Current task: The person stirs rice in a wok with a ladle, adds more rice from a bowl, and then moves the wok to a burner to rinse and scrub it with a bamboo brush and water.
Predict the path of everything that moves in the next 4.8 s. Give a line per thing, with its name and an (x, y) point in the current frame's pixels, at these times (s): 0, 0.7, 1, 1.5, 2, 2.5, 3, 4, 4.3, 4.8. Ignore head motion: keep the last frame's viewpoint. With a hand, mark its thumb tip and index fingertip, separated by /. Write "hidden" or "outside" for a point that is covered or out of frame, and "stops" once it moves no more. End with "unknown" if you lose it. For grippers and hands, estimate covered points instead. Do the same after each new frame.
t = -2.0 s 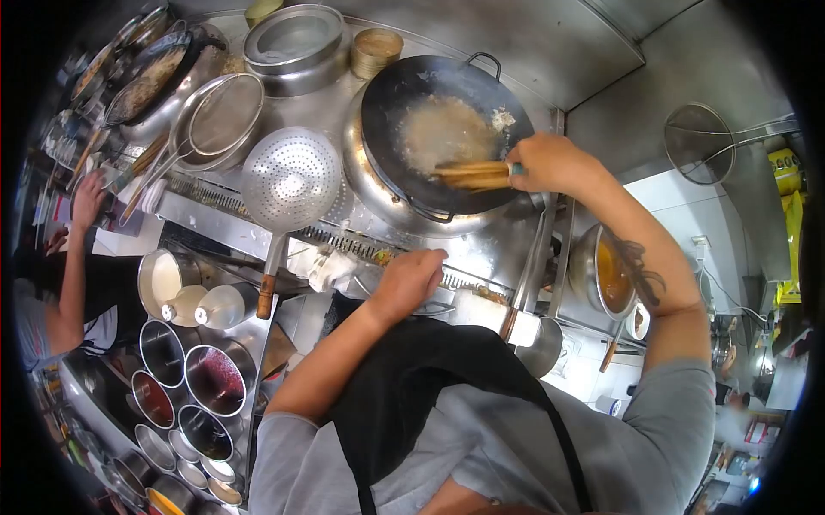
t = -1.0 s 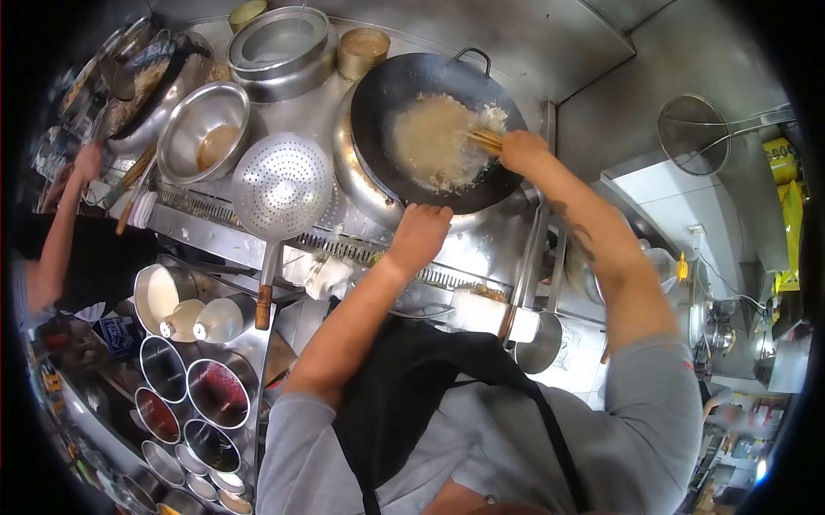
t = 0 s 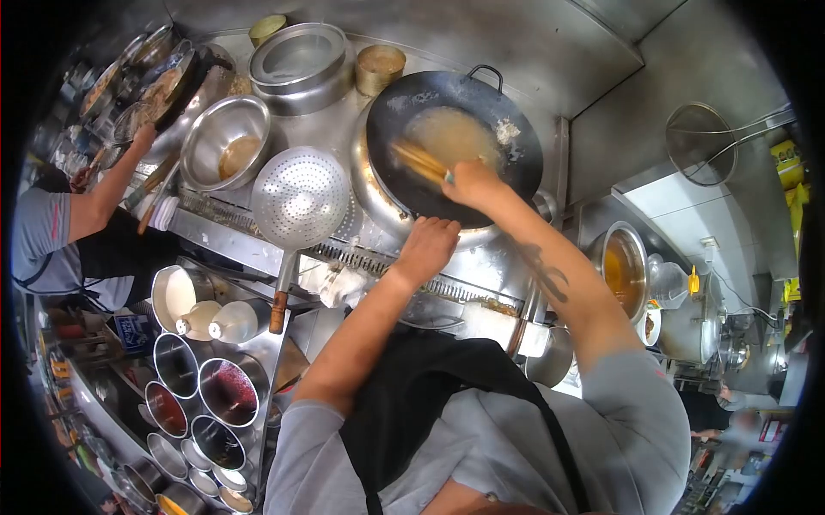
bamboo wok brush: (427, 165) (493, 153) (495, 141) (462, 189) (482, 148) (455, 122) (455, 143) (463, 131) (462, 137) (459, 193)
right hand: (447, 186)/(456, 183) (510, 168)/(516, 166) (506, 160)/(513, 152) (485, 202)/(492, 197) (496, 164)/(502, 162) (465, 144)/(473, 145) (468, 168)/(476, 162) (470, 152)/(478, 149) (472, 157)/(484, 158) (478, 214)/(483, 211)

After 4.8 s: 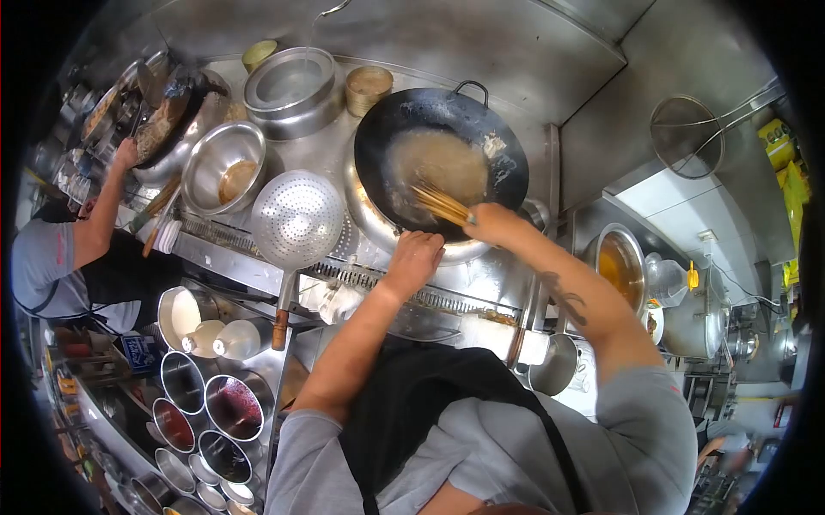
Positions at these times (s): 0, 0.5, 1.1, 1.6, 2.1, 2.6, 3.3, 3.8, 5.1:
bamboo wok brush: (447, 207) (509, 178) (511, 171) (419, 180) (497, 162) (507, 164) (477, 201) (491, 160) (495, 178)
right hand: (467, 226)/(472, 223) (524, 198)/(530, 194) (532, 182)/(539, 175) (434, 195)/(443, 189) (510, 180)/(517, 176) (519, 178)/(526, 172) (496, 213)/(501, 208) (505, 187)/(512, 184) (513, 202)/(515, 197)

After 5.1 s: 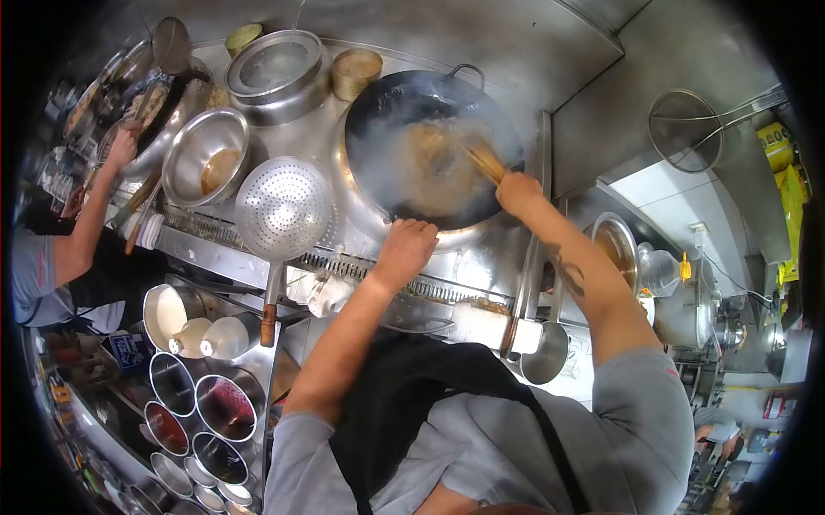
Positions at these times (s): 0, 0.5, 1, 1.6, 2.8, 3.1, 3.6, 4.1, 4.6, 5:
bamboo wok brush: (490, 165) (409, 134) (493, 184) (492, 173) (495, 164) (488, 164) (452, 182) (518, 183) (507, 293) (503, 295)
white cloth: (330, 295) (330, 295) (330, 295) (330, 295) (330, 295) (330, 295) (330, 295) (336, 289) (326, 265) (401, 244)
left hand: (436, 242)/(432, 240) (436, 241)/(431, 242) (435, 240)/(433, 238) (433, 238)/(429, 238) (435, 241)/(431, 239) (435, 242)/(431, 241) (421, 249)/(419, 231) (341, 307)/(324, 269) (332, 253)/(332, 246) (377, 211)/(406, 227)
right hand: (508, 189)/(510, 184) (421, 156)/(430, 158) (511, 201)/(518, 201) (513, 189)/(519, 185) (510, 183)/(514, 179) (502, 180)/(507, 174) (474, 199)/(477, 195) (536, 209)/(538, 202) (516, 299)/(504, 306) (513, 304)/(503, 310)

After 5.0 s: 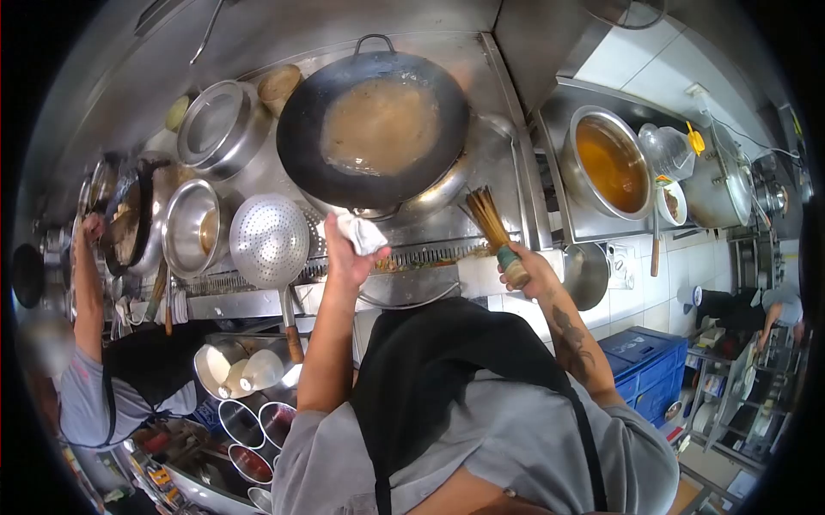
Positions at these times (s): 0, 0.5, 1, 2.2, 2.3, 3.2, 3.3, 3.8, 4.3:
black wok: (373, 130) (373, 128) (368, 144) (385, 132) (386, 132) (395, 130) (398, 127) (417, 123) (377, 154)
bamboo wok brush: (496, 237) (499, 231) (545, 195) (416, 184) (410, 181) (398, 106) (415, 92) (416, 209) (504, 200)
white cloth: (361, 233) (353, 214) (329, 243) (332, 223) (335, 221) (351, 213) (358, 207) (364, 202) (338, 266)
left hand: (327, 213)/(362, 214) (365, 205)/(366, 205) (344, 237)/(342, 232) (350, 218)/(348, 211) (353, 217)/(350, 211) (370, 208)/(355, 197) (373, 205)/(349, 187) (383, 204)/(340, 183) (347, 255)/(340, 249)
right hand: (510, 243)/(503, 252) (514, 245)/(506, 254) (565, 220)/(549, 226) (446, 200)/(433, 208) (435, 197)/(423, 204) (405, 119)/(402, 126) (421, 102)/(414, 111) (448, 254)/(440, 230) (508, 230)/(512, 218)

